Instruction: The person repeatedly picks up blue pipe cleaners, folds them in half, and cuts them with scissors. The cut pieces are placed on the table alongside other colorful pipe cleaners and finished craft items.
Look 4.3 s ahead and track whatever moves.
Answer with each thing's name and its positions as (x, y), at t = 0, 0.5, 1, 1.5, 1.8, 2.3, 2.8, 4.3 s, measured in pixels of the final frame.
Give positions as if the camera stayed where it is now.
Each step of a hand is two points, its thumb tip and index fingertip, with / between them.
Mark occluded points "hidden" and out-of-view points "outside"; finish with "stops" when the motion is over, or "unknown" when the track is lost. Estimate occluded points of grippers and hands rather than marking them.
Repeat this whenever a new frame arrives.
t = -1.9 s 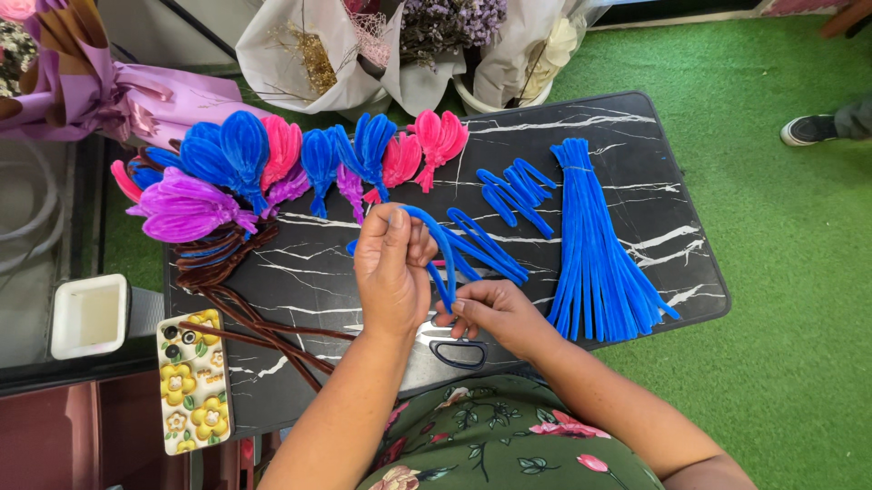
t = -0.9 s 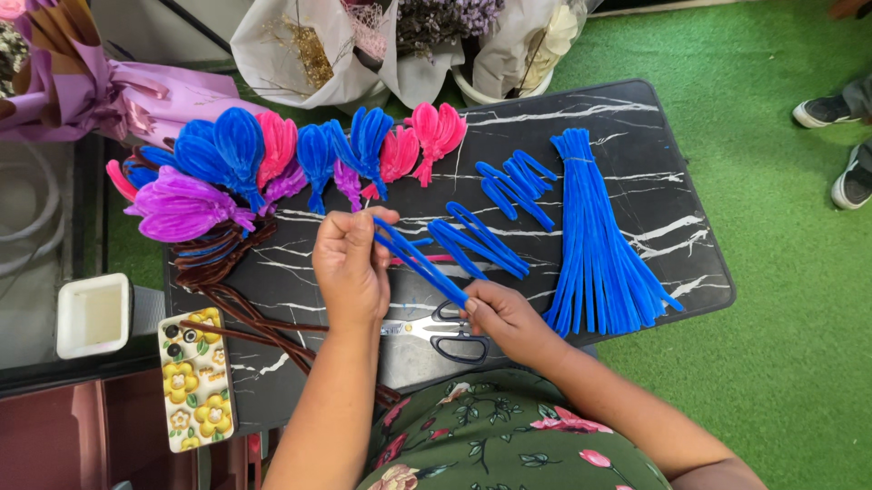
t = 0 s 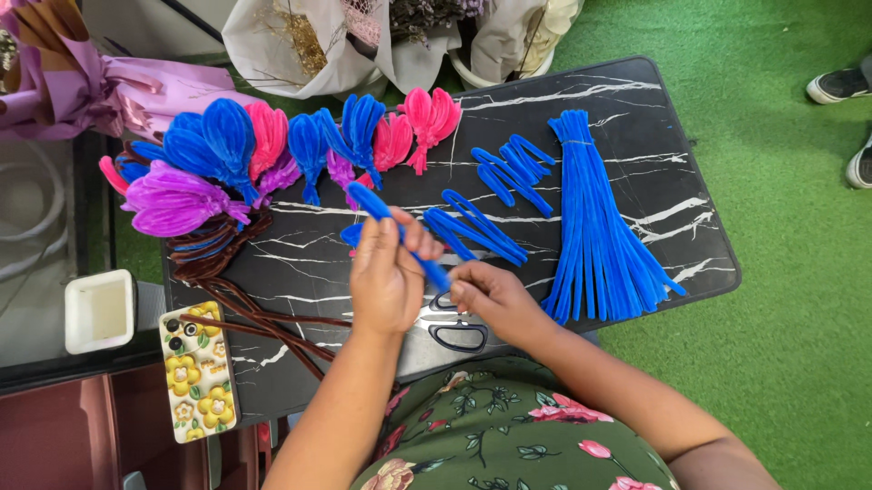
dark-handled scissors: (431, 321) (419, 319) (430, 319) (423, 310) (418, 295) (420, 304) (406, 311) (425, 313)
blue pipe cleaner: (402, 235) (341, 245) (336, 269) (358, 256) (386, 266) (390, 278) (310, 297) (404, 293)
left hand: (384, 222)/(408, 218) (327, 231)/(347, 227) (333, 253)/(355, 254) (367, 258)/(389, 263) (396, 274)/(413, 294) (400, 291)/(414, 306) (314, 298)/(337, 297) (404, 320)/(404, 318)
right hand: (455, 286)/(446, 287) (457, 328)/(449, 313) (463, 370)/(453, 314) (440, 355)/(438, 314) (432, 335)/(433, 296) (428, 331)/(436, 309) (437, 336)/(435, 311) (444, 268)/(442, 262)

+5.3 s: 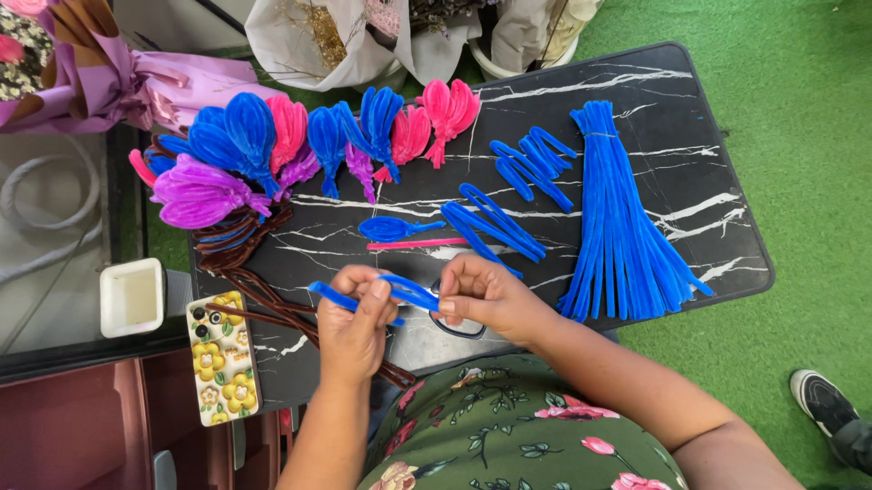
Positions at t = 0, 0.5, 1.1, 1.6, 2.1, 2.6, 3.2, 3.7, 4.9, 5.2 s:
blue pipe cleaner: (411, 291) (426, 309) (522, 187) (513, 177) stops
short blue pipe cleaner piece: (347, 302) (350, 303) (382, 292) (441, 270) (434, 277) (415, 263) (410, 269) (414, 286) (528, 184) (499, 193)
left hand: (385, 282)/(384, 281) (401, 290)/(397, 286) (375, 276)/(401, 271) (431, 285)/(451, 283) (426, 295)/(432, 288) (393, 260)/(389, 256) (376, 254)/(376, 255) (381, 261)/(373, 265) (369, 270)/(367, 264) (367, 273)/(367, 269)
right hand: (440, 306)/(441, 289) (449, 321)/(449, 307) (525, 194)/(528, 195) (465, 260)/(440, 239) (471, 252)/(448, 246) (444, 271)/(439, 266) (435, 282)/(435, 268) (435, 301)/(432, 289) (526, 190)/(529, 176) (516, 202)/(519, 181)

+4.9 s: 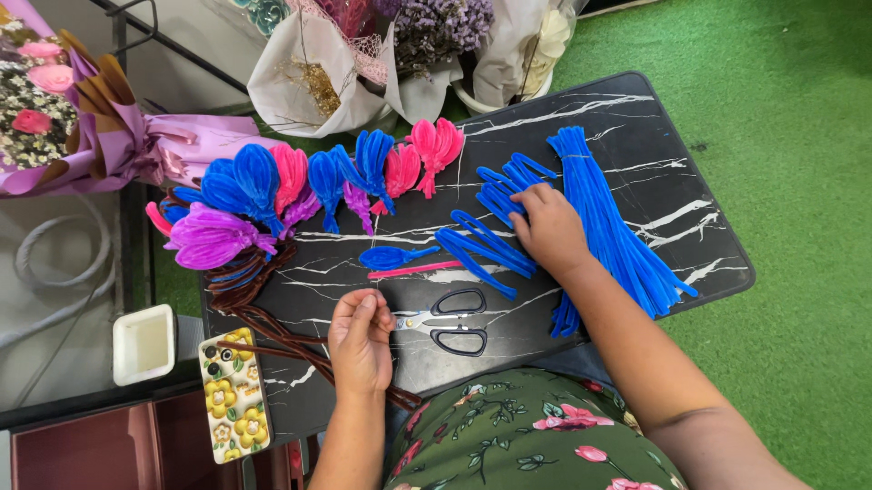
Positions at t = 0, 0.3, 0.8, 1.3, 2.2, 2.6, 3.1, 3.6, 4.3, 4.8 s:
short blue pipe cleaner piece: (512, 208) (487, 218) (484, 217) (481, 213) (490, 211) stops
blue pipe cleaner: hidden hidden hidden hidden hidden hidden (569, 259) (512, 246) (467, 217) (454, 240)
left hand: (372, 298)/(369, 293) (370, 302)/(369, 298) (372, 304)/(372, 300) (375, 304)/(374, 300) (528, 322)/(536, 307) (592, 305)/(608, 268) (547, 265)/(555, 250) (441, 245)/(454, 245) (430, 235)/(443, 232) (424, 238)/(440, 237)
right hand: (512, 214)/(514, 201) (505, 226)/(505, 206) (492, 238)/(496, 205) (491, 230)/(491, 205) (608, 202)/(610, 190) (628, 244)/(627, 230) (589, 267)/(594, 254) (596, 258)/(579, 247) (484, 294)/(487, 291) (478, 299)/(479, 290)

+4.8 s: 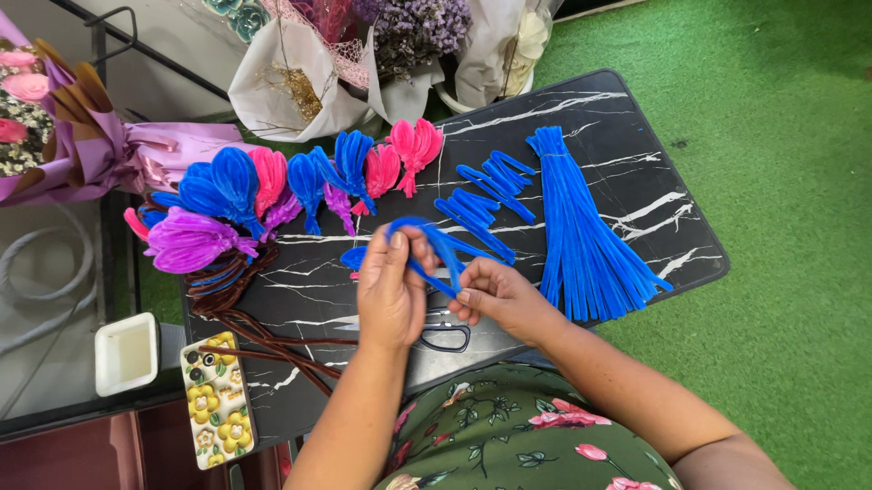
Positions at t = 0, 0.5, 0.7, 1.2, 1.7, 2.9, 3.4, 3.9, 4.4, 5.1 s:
dark-handled scissors: (428, 327) (428, 327) (428, 327) (428, 327) (428, 327) (399, 317) (373, 334) (372, 334) (388, 322) (403, 327)
blue pipe cleaner: (431, 238) (413, 262) (411, 263) (397, 274) (396, 285) (329, 283) (309, 305) (329, 298) (360, 293) (370, 291)
left hand: (399, 236)/(415, 234) (380, 263)/(374, 259) (364, 255)/(362, 256) (341, 251)/(345, 250) (333, 248)/(333, 260) (311, 267)/(327, 268) (300, 286)/(317, 288) (321, 287)/(343, 289) (362, 292)/(385, 297) (372, 292)/(397, 297)
right hand: (457, 297)/(458, 287) (469, 291)/(466, 282) (464, 298)/(462, 289) (450, 310)/(448, 297) (442, 312)/(445, 302) (443, 338)/(433, 316) (425, 400)/(419, 332) (408, 389)/(404, 329) (411, 382)/(407, 322) (424, 386)/(410, 320)

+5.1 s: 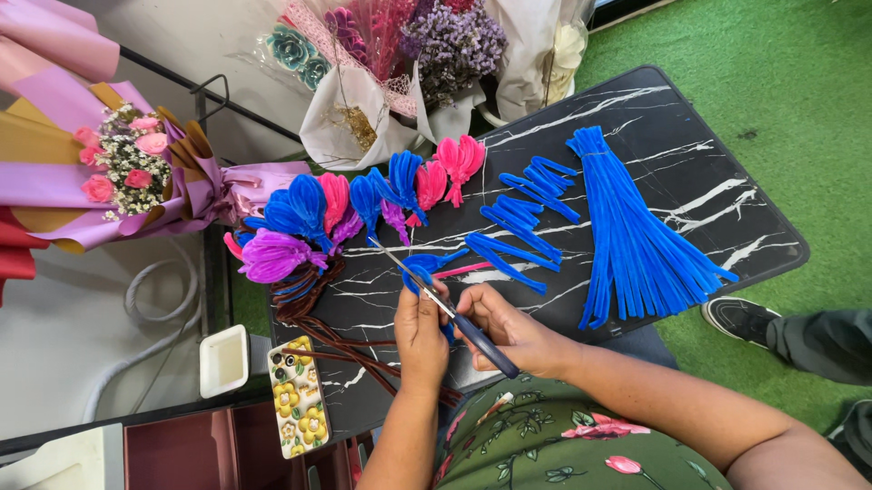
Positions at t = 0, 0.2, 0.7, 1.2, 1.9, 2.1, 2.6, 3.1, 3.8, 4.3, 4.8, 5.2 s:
dark-handled scissors: (448, 310) (449, 308) (451, 314) (452, 315) (469, 321) stops
blue pipe cleaner: (421, 287) (422, 286) (427, 293) (382, 327) (445, 325) (451, 328) (472, 314) (470, 312) (438, 294) (439, 311) (442, 349) (444, 329)
short blue pipe cleaner piece: hidden hidden hidden hidden hidden hidden (449, 355) (451, 354) (388, 325) (388, 333) (380, 351) (392, 337)
left hand: (423, 287)/(445, 292) (428, 288)/(450, 294) (431, 294)/(452, 301) (378, 319)/(394, 321) (451, 332)/(469, 341) (454, 332)/(478, 338) (462, 343)/(471, 338) (455, 352)/(463, 346) (415, 290)/(415, 295) (410, 300)/(411, 303) (423, 351)/(427, 341) (420, 330)/(420, 310)
right hand: (473, 371)/(459, 314) (471, 367)/(460, 313) (466, 351)/(461, 319) (478, 347)/(473, 322) (454, 317)/(448, 313) (459, 319)/(459, 314) (475, 300)/(476, 288) (488, 283)/(488, 280) (469, 303)/(475, 299) (464, 324)/(471, 310) (470, 364)/(469, 354) (473, 343)/(474, 333)

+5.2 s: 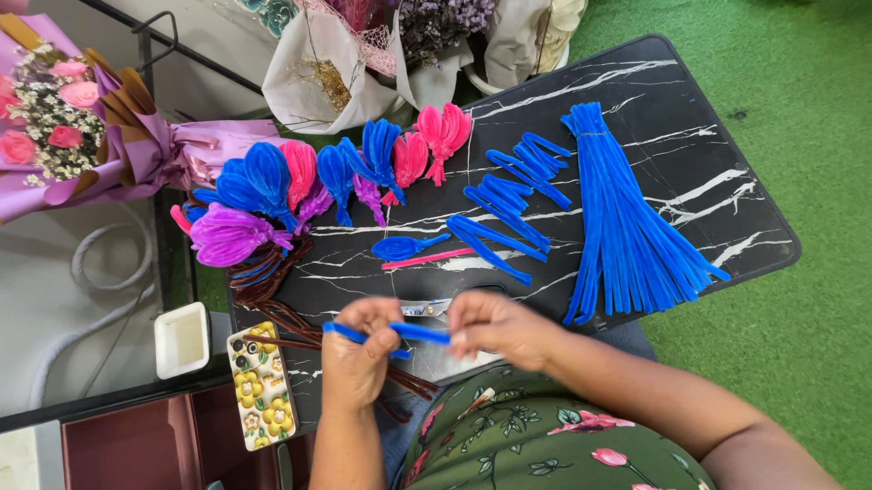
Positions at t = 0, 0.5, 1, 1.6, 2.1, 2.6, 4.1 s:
blue pipe cleaner: (421, 333) (499, 245) (500, 236) (489, 222) (497, 226) stops
short blue pipe cleaner piece: (362, 339) (365, 336) (382, 334) (395, 334) (447, 308) (446, 308) (430, 326)
left hand: (394, 331)/(395, 307) (373, 307)/(380, 297) (356, 311)/(388, 310) (383, 310)/(397, 315) (443, 315)/(462, 321) (437, 328)/(442, 327) (402, 306)/(394, 312)
right hand: (451, 342)/(453, 332) (509, 252)/(507, 252) (506, 239)/(504, 238) (506, 241)/(504, 241) (456, 301)/(444, 289) (473, 286)/(461, 282) (450, 342)/(448, 324)

